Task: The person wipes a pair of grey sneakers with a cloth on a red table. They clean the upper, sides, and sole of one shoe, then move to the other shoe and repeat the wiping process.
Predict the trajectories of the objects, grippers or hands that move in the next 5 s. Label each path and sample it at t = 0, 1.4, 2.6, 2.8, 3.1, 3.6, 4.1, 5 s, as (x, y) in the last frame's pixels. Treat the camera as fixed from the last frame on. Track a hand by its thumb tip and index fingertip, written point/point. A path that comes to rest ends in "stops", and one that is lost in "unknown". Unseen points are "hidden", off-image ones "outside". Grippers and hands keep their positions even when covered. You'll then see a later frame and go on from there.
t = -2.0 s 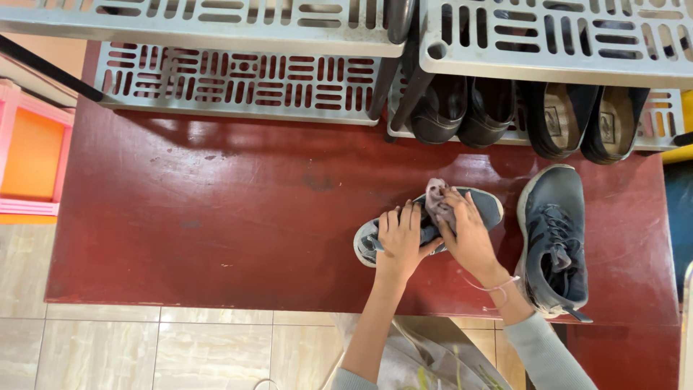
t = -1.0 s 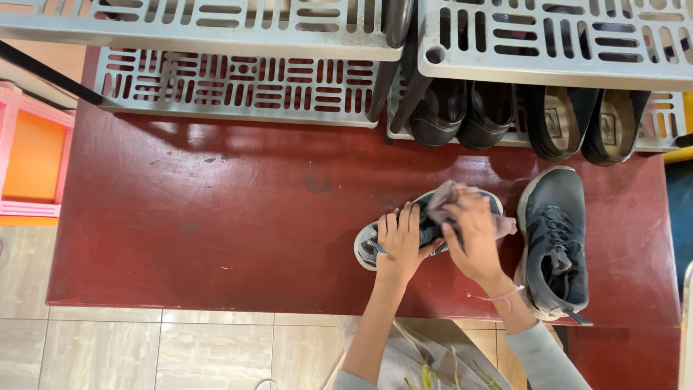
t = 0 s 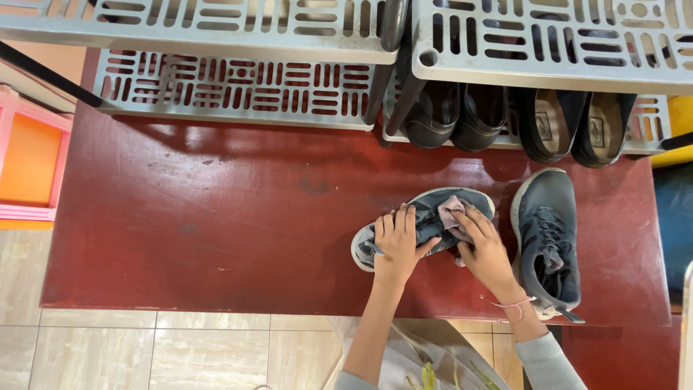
crumpled mauve cloth: (455, 218) (453, 219) (444, 225) (452, 224) (443, 192) (450, 215) (449, 198) (429, 198)
right hand: (464, 244)/(457, 212) (462, 244)/(454, 217) (457, 245)/(442, 217) (458, 238)/(453, 212) (446, 212)/(442, 189) (452, 250)/(453, 213) (456, 219)/(458, 189) (440, 228)/(426, 199)

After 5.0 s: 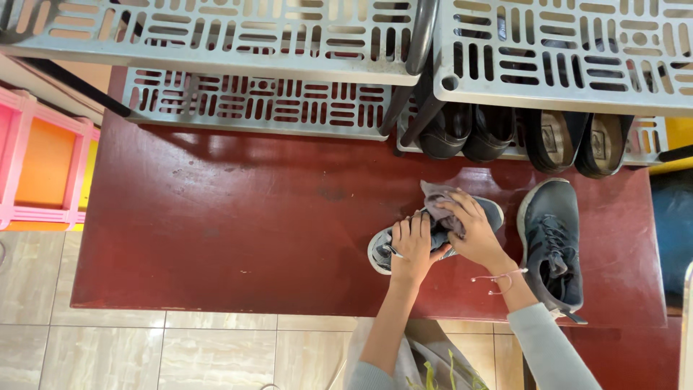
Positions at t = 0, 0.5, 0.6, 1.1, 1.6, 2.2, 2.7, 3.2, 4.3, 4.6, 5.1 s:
crumpled mauve cloth: (442, 205) (462, 213) (465, 213) (445, 200) (459, 213) (454, 203) (501, 204) (461, 210) (445, 206) (458, 208) (461, 213)
right hand: (452, 234)/(439, 206) (463, 247)/(457, 227) (473, 246)/(462, 226) (439, 225)/(440, 205) (461, 243)/(455, 226) (445, 227)/(445, 209) (496, 225)/(491, 207) (447, 230)/(453, 211) (450, 231)/(443, 212) (453, 238)/(452, 221) (454, 244)/(457, 226)

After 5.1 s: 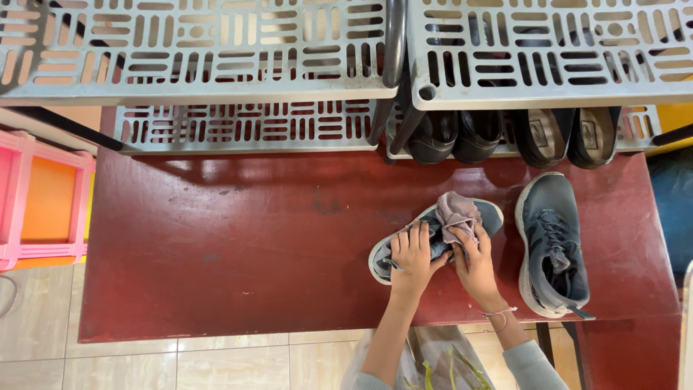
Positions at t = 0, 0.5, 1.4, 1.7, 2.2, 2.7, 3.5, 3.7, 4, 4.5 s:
crumpled mauve cloth: (457, 214) (457, 215) (462, 218) (466, 220) (469, 221) (472, 210) (473, 210) (471, 212) (470, 225) (448, 216)
right hand: (453, 246)/(454, 228) (453, 246)/(454, 228) (459, 251)/(454, 234) (461, 253)/(457, 235) (465, 259)/(459, 239) (456, 239)/(457, 219) (461, 243)/(458, 223) (462, 244)/(459, 225) (468, 259)/(462, 242) (441, 234)/(437, 213)

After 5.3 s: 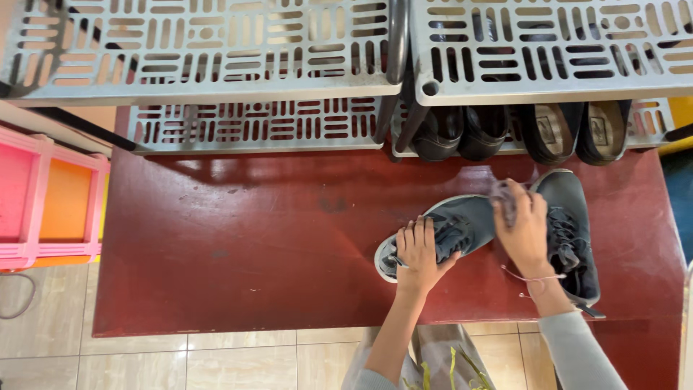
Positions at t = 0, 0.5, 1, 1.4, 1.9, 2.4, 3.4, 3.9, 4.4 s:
crumpled mauve cloth: (504, 199) (478, 216) (477, 205) (484, 215) (464, 251) (450, 226) (433, 261) (448, 219) (452, 219)
left hand: (457, 252)/(428, 219) (455, 254)/(426, 220) (455, 274)/(431, 216) (455, 251)/(453, 218) (444, 236)/(439, 213) (430, 246)/(430, 229) (423, 244)/(420, 227) (428, 244)/(425, 229) (433, 245)/(430, 228)
right hand: (498, 205)/(510, 183) (462, 243)/(460, 225) (471, 226)/(475, 208) (478, 234)/(488, 219) (460, 269)/(464, 248) (453, 246)/(450, 227) (446, 283)/(428, 266) (456, 238)/(444, 221) (457, 236)/(448, 218)

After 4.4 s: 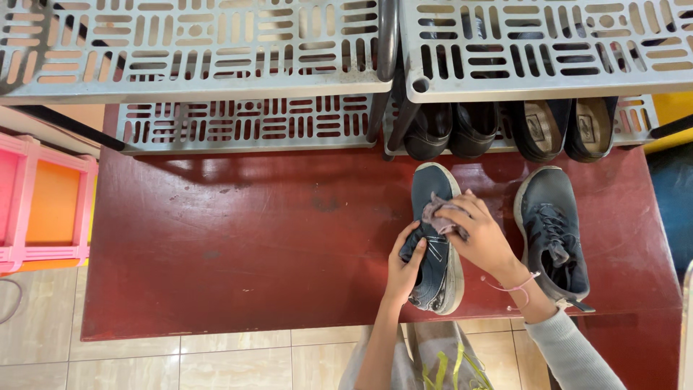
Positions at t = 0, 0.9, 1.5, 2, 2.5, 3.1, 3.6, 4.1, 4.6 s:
grey sneaker with white sole: (435, 239) (439, 237) (430, 232) (409, 223) (422, 220) (413, 217) stops
crumpled mauve cloth: (442, 214) (446, 199) (447, 197) (416, 211) (460, 197) (407, 216) (423, 209) (397, 223) (445, 188)
left hand: (424, 241)/(420, 224) (432, 238)/(420, 217) (432, 272)/(418, 245) (396, 252)/(385, 232) (399, 240)/(395, 221) (383, 238)/(381, 220) (378, 237)/(376, 217) stops
right hand: (447, 232)/(439, 214) (453, 215)/(439, 195) (448, 208)/(440, 188) (399, 237)/(396, 220) (453, 206)/(452, 193) (406, 241)/(399, 224) (424, 224)/(421, 205) (391, 240)/(390, 224) (442, 208)/(434, 195)

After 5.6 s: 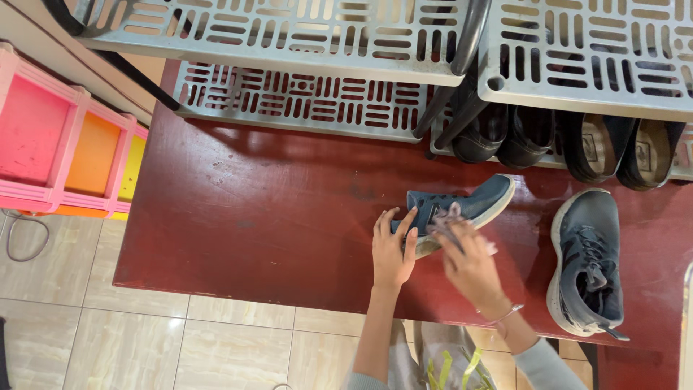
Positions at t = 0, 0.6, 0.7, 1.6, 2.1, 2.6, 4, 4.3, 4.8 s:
grey sneaker with white sole: (453, 214) (451, 216) (452, 217) (459, 220) (457, 219) (457, 220) (453, 219) (456, 220) (464, 223)
crumpled mauve cloth: (453, 226) (455, 219) (440, 223) (489, 199) (433, 232) (492, 197) (464, 223) (427, 242) (500, 220)
right hand: (449, 251)/(435, 230) (450, 217)/(456, 203) (438, 227)/(439, 211) (485, 200)/(491, 184) (426, 243)/(428, 220) (486, 209)/(483, 193) (453, 234)/(449, 217) (424, 259)/(419, 244) (510, 227)/(507, 210)

